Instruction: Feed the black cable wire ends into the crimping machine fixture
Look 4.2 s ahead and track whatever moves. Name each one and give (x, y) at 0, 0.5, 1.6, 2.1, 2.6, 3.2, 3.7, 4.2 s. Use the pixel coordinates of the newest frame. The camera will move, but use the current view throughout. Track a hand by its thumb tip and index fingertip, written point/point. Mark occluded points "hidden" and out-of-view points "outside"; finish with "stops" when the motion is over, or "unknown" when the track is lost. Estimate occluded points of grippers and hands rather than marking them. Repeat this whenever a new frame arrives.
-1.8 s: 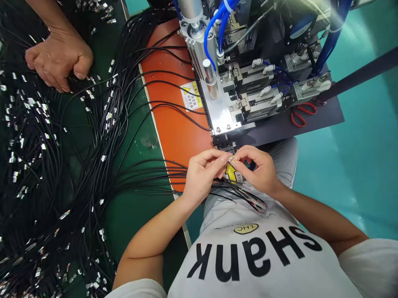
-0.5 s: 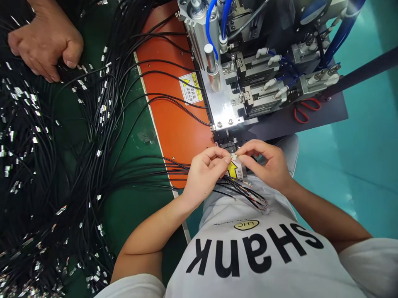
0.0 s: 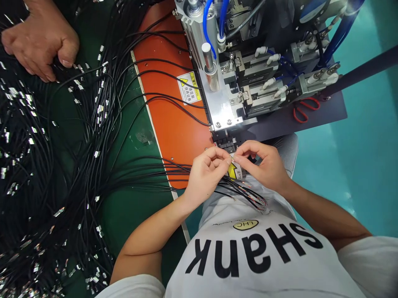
black cable with stripped wire ends: (155, 157) (165, 144) (170, 140) stops
left hand: (236, 160)/(230, 161) (225, 149)/(228, 145) (222, 148)/(231, 140) stops
right hand: (236, 158)/(236, 161) (240, 142)/(241, 144) (236, 136)/(239, 139) (238, 138)/(240, 140) (238, 138)/(239, 140) (239, 138)/(240, 139) (237, 136)/(239, 138) (236, 135)/(238, 137)

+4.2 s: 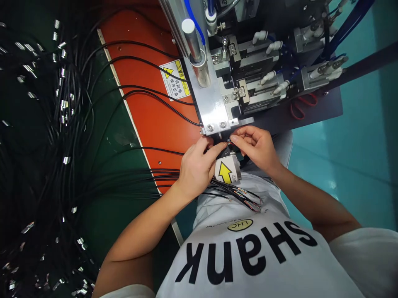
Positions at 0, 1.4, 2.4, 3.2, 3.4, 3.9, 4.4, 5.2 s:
black cable with stripped wire ends: (152, 148) (154, 149) (150, 146) (152, 146) (150, 145) (149, 147) (162, 134) (148, 91)
left hand: (216, 154)/(226, 144) (216, 154)/(225, 144) (217, 154)/(221, 145) (210, 159)/(217, 148) (203, 166)/(211, 150) (203, 170)/(209, 153) (141, 159)/(145, 143) (145, 182)/(148, 182)
right hand: (231, 138)/(233, 140) (231, 138)/(235, 141) (236, 141)/(238, 143) (232, 138)/(233, 143) (233, 136)/(233, 143) (245, 143)/(241, 147) (254, 149)/(252, 150) (258, 154)/(255, 158)

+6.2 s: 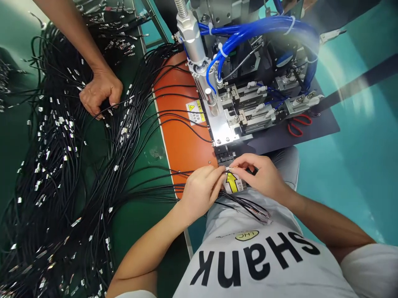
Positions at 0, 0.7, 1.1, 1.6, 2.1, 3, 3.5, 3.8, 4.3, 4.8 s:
black cable with stripped wire ends: (159, 169) (163, 169) (167, 167) (168, 168) (167, 170) (164, 169) (164, 169) (163, 169) (160, 172) (164, 172)
left hand: (224, 178)/(227, 169) (231, 175)/(232, 175) (226, 181)/(235, 175) (232, 172)/(232, 175) (230, 168)/(228, 172) (228, 167)/(226, 171) (228, 168)/(228, 169) (226, 168)/(228, 163) (227, 168)/(225, 167) (229, 165)/(227, 167)
right hand: (233, 168)/(231, 167) (236, 173)/(234, 161) (234, 172)/(240, 178) (246, 157)/(243, 159) (241, 174)/(235, 169) (237, 168)/(235, 167) (234, 165)/(234, 166) (229, 167)/(230, 170) (229, 169)/(230, 174) (231, 170)/(232, 172)

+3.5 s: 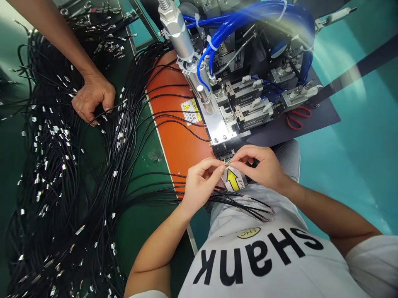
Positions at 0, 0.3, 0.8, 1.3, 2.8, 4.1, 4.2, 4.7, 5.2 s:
black cable with stripped wire ends: (160, 173) (160, 173) (158, 177) (161, 176) (171, 165) (175, 163) stops
left hand: (227, 168)/(227, 169) (225, 168)/(226, 162) (226, 167)/(224, 167) (228, 165)/(226, 166) (219, 161)/(223, 156) (217, 161)/(225, 153) stops
right hand: (233, 164)/(233, 165) (228, 167)/(229, 169) (228, 169)/(230, 173) (231, 169)/(231, 171) (235, 149)/(237, 153) (234, 148)/(237, 151) (233, 148)/(237, 151) (232, 147)/(237, 151) (236, 147)/(237, 149)

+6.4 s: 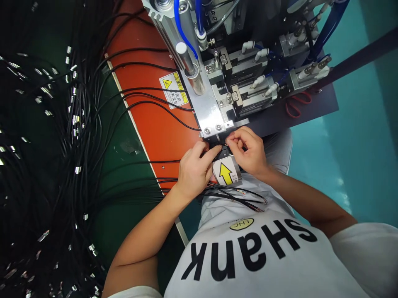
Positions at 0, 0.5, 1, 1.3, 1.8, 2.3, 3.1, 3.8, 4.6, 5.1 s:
black cable with stripped wire ends: (152, 161) (152, 163) (152, 164) (152, 163) (151, 164) (155, 171) stops
black cable with stripped wire ends: hidden hidden hidden hidden hidden (141, 193) (141, 188) (144, 196) (140, 200) (141, 203)
left hand: (208, 158)/(221, 148) (210, 157)/(220, 148) (211, 157)/(218, 148) (208, 160)/(217, 150) (210, 159)/(218, 152) (204, 195)/(210, 188) (218, 190)/(223, 183) (230, 188)/(231, 185) (231, 186)/(227, 180) (224, 179)/(222, 179)
right hand: (230, 140)/(229, 143) (234, 142)/(235, 143) (233, 143)/(233, 143) (235, 141)/(232, 140) (226, 140)/(230, 145) (247, 154)/(248, 159) (235, 188)/(235, 181) (234, 181)/(237, 178) (229, 183)/(232, 186) (230, 182)/(232, 187)

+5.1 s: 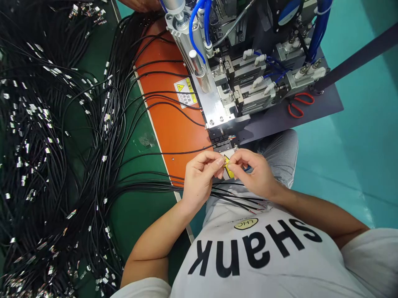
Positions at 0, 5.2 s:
left hand: (224, 160)/(223, 161) outside

